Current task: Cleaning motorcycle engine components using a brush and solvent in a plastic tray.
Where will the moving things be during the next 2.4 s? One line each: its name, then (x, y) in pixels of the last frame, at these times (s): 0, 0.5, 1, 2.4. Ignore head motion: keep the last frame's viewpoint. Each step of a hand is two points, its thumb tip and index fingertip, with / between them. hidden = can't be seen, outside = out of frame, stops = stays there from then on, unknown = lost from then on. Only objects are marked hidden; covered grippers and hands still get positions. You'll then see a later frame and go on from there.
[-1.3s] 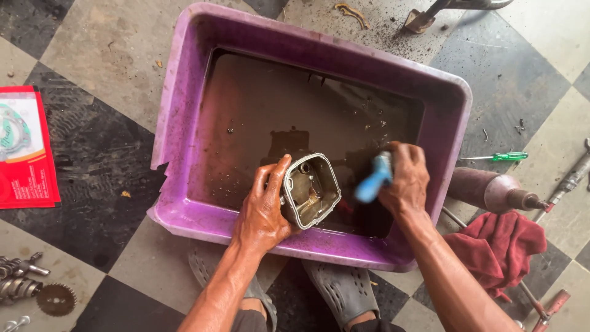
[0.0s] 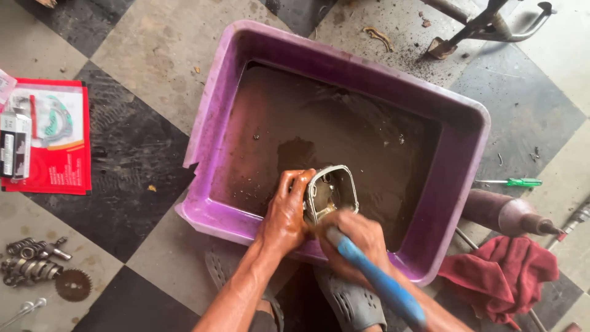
square metal engine cover: (332, 195) (327, 195) (331, 210) (317, 207)
blue-handled brush: (360, 261) (355, 238) (377, 274) (362, 255)
left hand: (310, 218)/(314, 171) (305, 207)/(315, 176) (312, 215)/(332, 177) (298, 245)/(321, 175)
right hand: (319, 227)/(322, 219) (328, 216)/(323, 209) (344, 230)/(338, 219) (380, 227)/(364, 209)

